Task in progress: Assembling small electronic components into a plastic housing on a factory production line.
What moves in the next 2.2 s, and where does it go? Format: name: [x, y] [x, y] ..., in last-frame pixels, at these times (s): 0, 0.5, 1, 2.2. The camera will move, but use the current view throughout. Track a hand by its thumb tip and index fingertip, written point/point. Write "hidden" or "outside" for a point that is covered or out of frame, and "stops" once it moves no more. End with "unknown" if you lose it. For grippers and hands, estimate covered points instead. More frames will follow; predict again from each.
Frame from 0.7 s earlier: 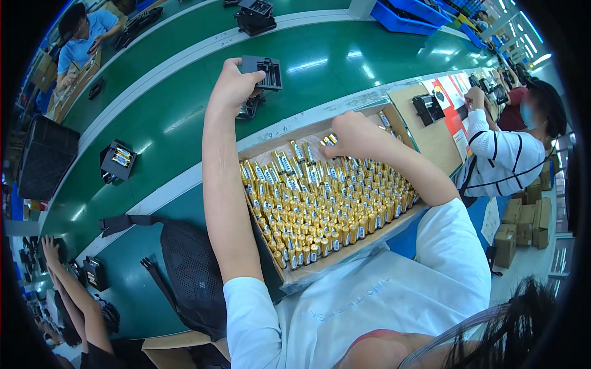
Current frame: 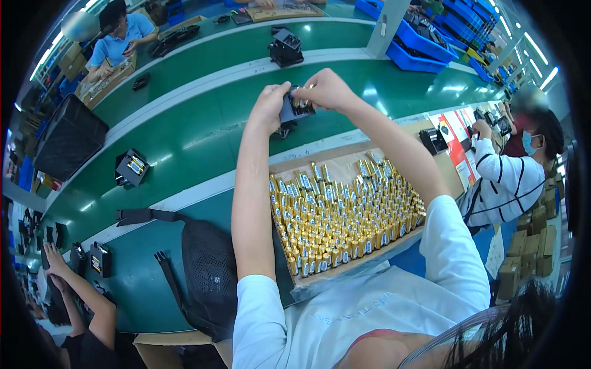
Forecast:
black plastic housing with battery compartment: [295, 106] [279, 99] [290, 103] [239, 126]
small bunch of gold batteries: [303, 96] [290, 103] [293, 90] [241, 118]
left hand: [291, 94]/[275, 84] [282, 92]/[265, 87] [294, 101]/[276, 85] outside
right hand: [298, 97]/[307, 104] [296, 105]/[292, 98] [288, 86]/[288, 81] [318, 138]/[311, 141]

